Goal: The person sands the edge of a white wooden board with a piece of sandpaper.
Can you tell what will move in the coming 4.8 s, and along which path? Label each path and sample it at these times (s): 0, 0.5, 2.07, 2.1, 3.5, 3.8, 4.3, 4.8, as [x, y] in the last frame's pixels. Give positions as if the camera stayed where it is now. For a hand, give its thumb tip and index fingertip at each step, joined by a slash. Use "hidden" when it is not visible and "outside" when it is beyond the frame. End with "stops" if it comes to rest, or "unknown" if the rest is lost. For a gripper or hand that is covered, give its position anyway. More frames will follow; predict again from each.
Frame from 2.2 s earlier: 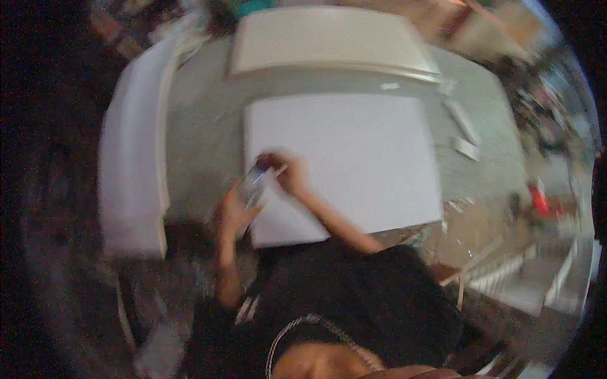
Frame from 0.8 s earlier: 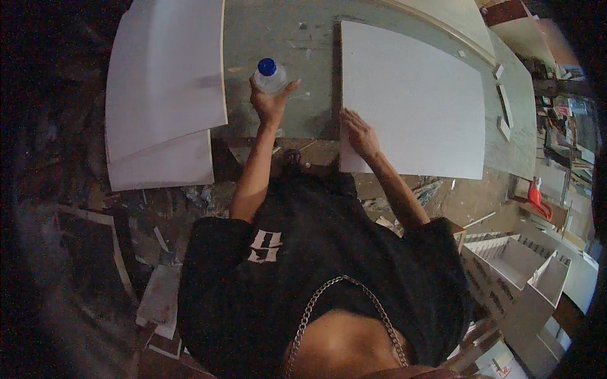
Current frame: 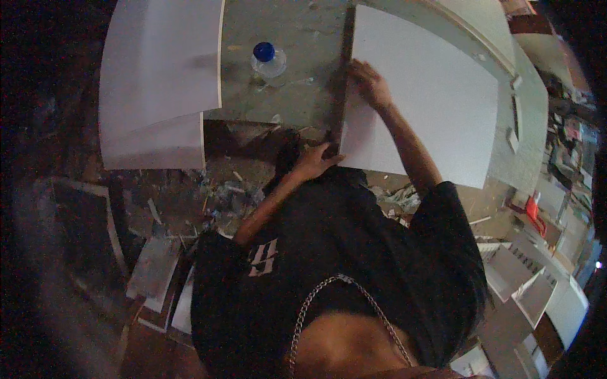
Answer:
small crumpled piece of sandpaper: [352, 64] [338, 119] [345, 103] [345, 109] [336, 70] [348, 27] [359, 7] [480, 78]
left hand: [339, 158]/[326, 149] [330, 65]/[316, 55] [356, 20]/[350, 5] [356, 21]/[350, 6] [345, 11]/outside [334, 10]/outside [345, 19]/outside [319, 14]/outside
right hand: [356, 80]/[346, 70] [341, 129]/[336, 121] [341, 107]/[344, 111] [340, 110]/[343, 114] [337, 81]/[338, 80] [347, 30]/[348, 29] [358, 7]/[357, 6] [483, 79]/[483, 78]

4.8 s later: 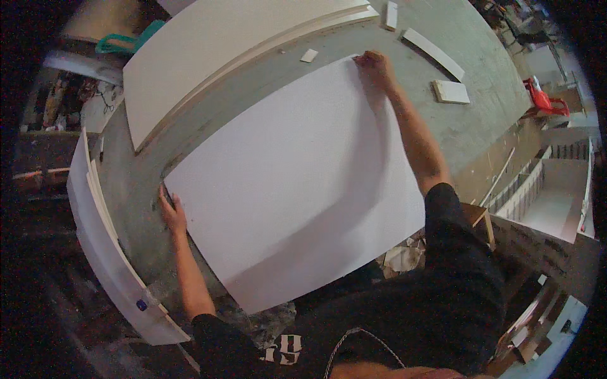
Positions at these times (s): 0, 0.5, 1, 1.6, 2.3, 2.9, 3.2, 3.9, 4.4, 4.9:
small crumpled piece of sandpaper: [358, 60] [363, 73] [437, 229] [435, 208] [429, 211] [430, 211] [429, 204] [430, 209] [453, 217] [446, 218]
left hand: [170, 190]/[156, 183] [313, 74]/[290, 59] [321, 69]/[295, 56] [318, 66]/[291, 53] [312, 64]/[277, 50] [310, 63]/[276, 51] [309, 63]/[275, 50] [319, 62]/[285, 49] [310, 61]/[278, 47] [314, 62]/[285, 49]
right hand: [362, 56]/[361, 56] [365, 83]/[367, 82] [439, 235]/[440, 231] [437, 207]/[440, 207] [431, 203]/[437, 208] [432, 201]/[437, 206] [430, 194]/[434, 199] [434, 201]/[438, 205] [457, 214]/[459, 214] [447, 217]/[448, 220]

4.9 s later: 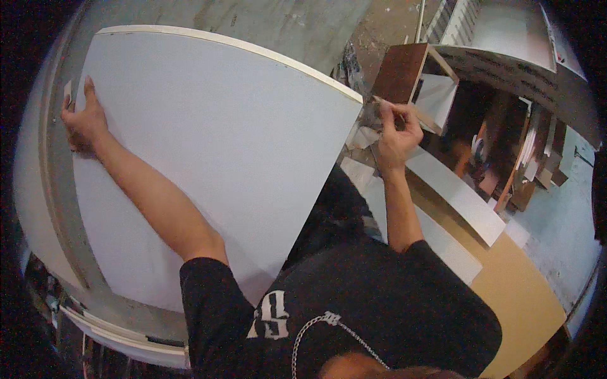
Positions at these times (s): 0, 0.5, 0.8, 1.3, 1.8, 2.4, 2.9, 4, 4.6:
small crumpled piece of sandpaper: [377, 106] [363, 104] [361, 98] [354, 98] [366, 105] [359, 98] [360, 98] [362, 102] [351, 82]
right hand: [378, 104]/[382, 106] [357, 101]/[362, 99] [357, 97]/[365, 101] [351, 98]/[358, 98] [359, 103]/[367, 103] [354, 101]/[362, 99] [355, 95]/[361, 92] [365, 111]/[374, 103] [352, 92]/[359, 85]

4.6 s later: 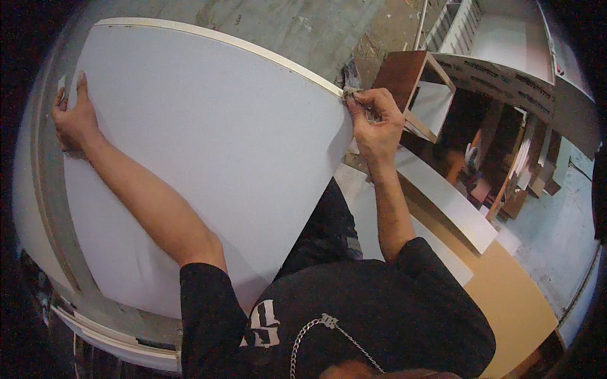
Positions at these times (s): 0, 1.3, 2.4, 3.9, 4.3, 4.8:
small crumpled piece of sandpaper: [349, 98] [336, 85] [313, 55] [337, 167] [330, 159] [297, 141]
left hand: [87, 75]/[63, 94] [95, 64]/[70, 85] [103, 46]/[74, 67] [92, 161]/[77, 176] [88, 159]/[72, 177] [89, 149]/[74, 164]
right hand: [350, 108]/[357, 101] [330, 89]/[341, 86] [315, 61]/[325, 64] [337, 169]/[336, 163] [339, 163]/[335, 158] [309, 141]/[305, 137]

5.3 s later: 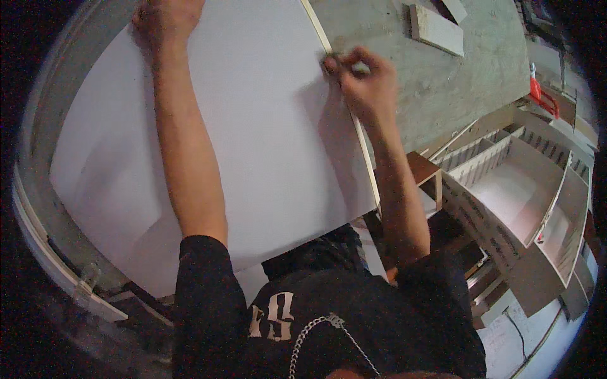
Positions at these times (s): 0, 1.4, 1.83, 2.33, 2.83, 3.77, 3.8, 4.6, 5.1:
small crumpled piece of sandpaper: [331, 63] [313, 16] [316, 7] [309, 0] outside [314, 1] [316, 2] [319, 7] outside
right hand: [332, 70]/[344, 79] [320, 17]/[320, 13] [320, 12]/[321, 6] [312, 18]/outside [309, 13]/outside [312, 16]/[314, 9] [313, 17]/[315, 10] [313, 17]/[312, 8] outside

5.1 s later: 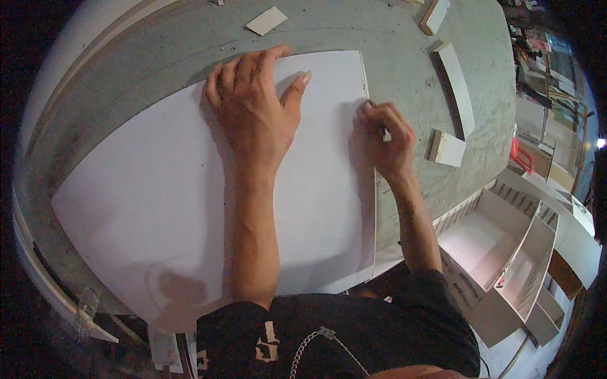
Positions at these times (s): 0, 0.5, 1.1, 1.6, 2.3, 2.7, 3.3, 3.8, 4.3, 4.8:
small crumpled piece of sandpaper: [367, 106] [368, 92] [372, 105] [370, 92] [372, 89] [374, 89] [369, 97] [369, 100] [371, 68] [364, 85]
right hand: [364, 112]/[365, 106] [362, 103]/[366, 97] [370, 111]/[372, 105] [370, 94]/[372, 94] [371, 92]/[377, 98] [374, 92]/[378, 96] [367, 95]/[373, 100] [371, 102]/[375, 107] [366, 67]/[372, 75] [366, 76]/[372, 86]

